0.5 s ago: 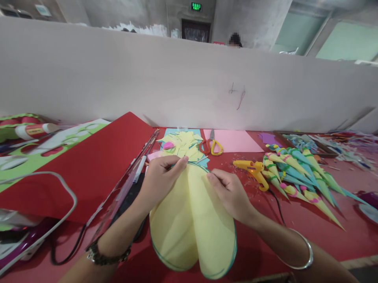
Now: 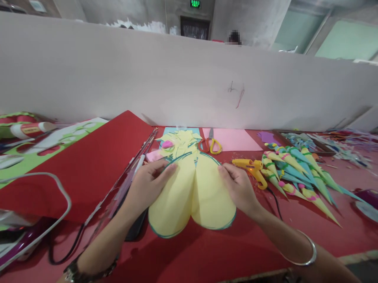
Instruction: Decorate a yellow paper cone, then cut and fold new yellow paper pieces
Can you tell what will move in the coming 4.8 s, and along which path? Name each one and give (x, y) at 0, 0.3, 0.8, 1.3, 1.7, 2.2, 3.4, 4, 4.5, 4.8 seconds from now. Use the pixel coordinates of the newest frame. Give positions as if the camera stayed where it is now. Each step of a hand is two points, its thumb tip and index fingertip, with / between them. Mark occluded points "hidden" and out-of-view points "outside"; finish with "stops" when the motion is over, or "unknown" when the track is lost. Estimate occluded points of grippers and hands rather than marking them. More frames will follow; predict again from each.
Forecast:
yellow paper stack with teal edge: (213, 193) (211, 186) (218, 172) (215, 182) (214, 178) (214, 176) (225, 174) (198, 184) (201, 190) (204, 196)
yellow semicircle paper stack: (172, 197) (170, 191) (178, 172) (171, 186) (174, 178) hidden (171, 177) (186, 178) stops
left hand: (175, 164)/(171, 178) (165, 165)/(162, 178) (166, 174)/(165, 179) (155, 167)/(155, 172) (169, 176)/(166, 165) unknown
right hand: (218, 167)/(229, 182) (221, 167)/(225, 178) (223, 168)/(221, 176) (224, 170)/(220, 169) (215, 179)/(210, 176) (220, 180)/(215, 178) (242, 169)/(240, 176) (223, 192)/(206, 181) (208, 223)/(201, 189) (213, 193)/(208, 185)

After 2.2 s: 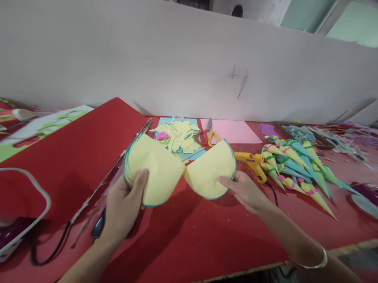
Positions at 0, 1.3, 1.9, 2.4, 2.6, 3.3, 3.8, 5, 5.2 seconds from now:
yellow paper stack with teal edge: (211, 171) (224, 169) (194, 180) (198, 186) (201, 193) (202, 194) (204, 198) (208, 205) (205, 213)
yellow semicircle paper stack: hidden (164, 173) (180, 175) stops
right hand: (219, 175)/(212, 173) (242, 164)/(239, 171) (221, 188)/(203, 177) (204, 220)/(197, 185) (211, 190)/(205, 181) (209, 188)/(202, 188) (207, 192)/(201, 190) (214, 186)/(221, 201) (207, 192)/(220, 207)

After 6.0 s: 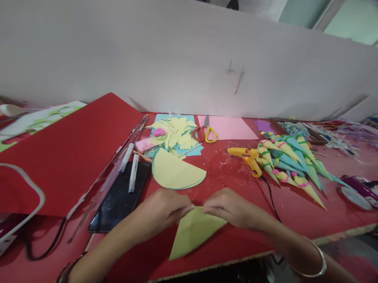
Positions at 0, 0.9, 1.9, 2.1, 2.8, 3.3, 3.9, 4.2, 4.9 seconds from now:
yellow paper stack with teal edge: (195, 230) (198, 221) (191, 225) (195, 214) (194, 223) (187, 218) (196, 210) (198, 199) (199, 217)
left hand: (193, 206)/(178, 219) (191, 201)/(182, 220) (185, 193)/(181, 208) (166, 187)/(164, 199) (193, 198)/(183, 214) (188, 206)/(189, 215) (191, 209)/(194, 190) (189, 205)/(177, 222) (213, 217)/(185, 224)
right hand: (200, 211)/(213, 223) (213, 193)/(213, 203) (196, 198)/(201, 208) (205, 192)/(210, 203) (201, 197)/(202, 205) (204, 201)/(204, 206) (203, 197)/(204, 205) (209, 194)/(208, 186) (195, 238)/(197, 210)

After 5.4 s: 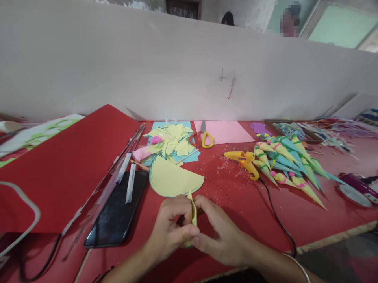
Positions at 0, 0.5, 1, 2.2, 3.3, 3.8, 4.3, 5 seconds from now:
yellow paper stack with teal edge: (192, 219) (196, 221) (191, 202) (192, 217) (186, 198) (191, 190) (191, 195) (147, 186)
left hand: (201, 230)/(179, 232) (201, 214)/(186, 234) (152, 187)/(142, 206) (181, 181)/(170, 200) (161, 191)/(157, 203) (177, 194)/(176, 203) (164, 193)/(154, 220) (142, 188)/(132, 214)
right hand: (188, 238)/(188, 222) (189, 240)/(189, 220) (222, 186)/(221, 196) (210, 192)/(213, 208) (218, 197)/(216, 203) (216, 188)/(215, 201) (218, 190)/(215, 202) (220, 191)/(225, 205)

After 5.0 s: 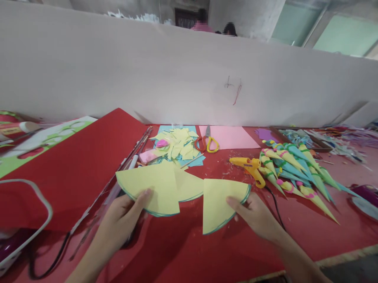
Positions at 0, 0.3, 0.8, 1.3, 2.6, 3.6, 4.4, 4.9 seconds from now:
yellow paper stack with teal edge: (155, 189) (149, 195) (156, 208) (131, 202) (147, 200) stops
yellow semicircle paper stack: (184, 183) (184, 183) (173, 174) (173, 175) (196, 185) (196, 204) (203, 209) (198, 199)
left hand: (150, 191)/(139, 216) (151, 198)/(144, 219) (164, 206)/(166, 205) (134, 197)/(127, 194) (167, 176)/(157, 154) (192, 188)/(189, 201) (208, 208)/(205, 216) (202, 200)/(198, 211)
right hand: (226, 197)/(231, 212) (214, 206)/(213, 210) (182, 198)/(180, 183) (179, 194)/(184, 169) (204, 177)/(192, 171) (204, 194)/(209, 201) (203, 194)/(204, 189) (204, 186)/(201, 197)

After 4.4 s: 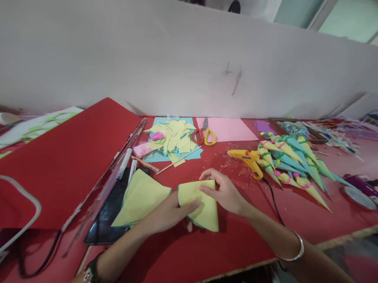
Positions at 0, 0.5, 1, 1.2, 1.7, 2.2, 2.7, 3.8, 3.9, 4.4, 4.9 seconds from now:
yellow semicircle paper stack: (200, 203) (195, 194) (195, 197) (194, 209) (196, 209) (194, 224) (176, 215) (199, 210) (200, 214) (200, 217) (199, 228)
left hand: (205, 201)/(202, 208) (199, 194)/(195, 204) (193, 199)/(191, 207) (190, 195)/(183, 210) (196, 196)/(178, 208) (197, 197)/(185, 212) (171, 196)/(169, 209) (189, 198)/(189, 200) (191, 200)/(188, 206) (163, 188)/(167, 190) (197, 205)/(187, 218)
right hand: (200, 187)/(201, 182) (201, 180)/(197, 190) (199, 185)/(201, 197) (197, 194)/(205, 204) (197, 192)/(207, 202) (193, 204)/(213, 207) (210, 182)/(211, 194) (197, 199)/(205, 207) (194, 203)/(203, 211) (214, 195)/(218, 207) (204, 202)/(204, 210)

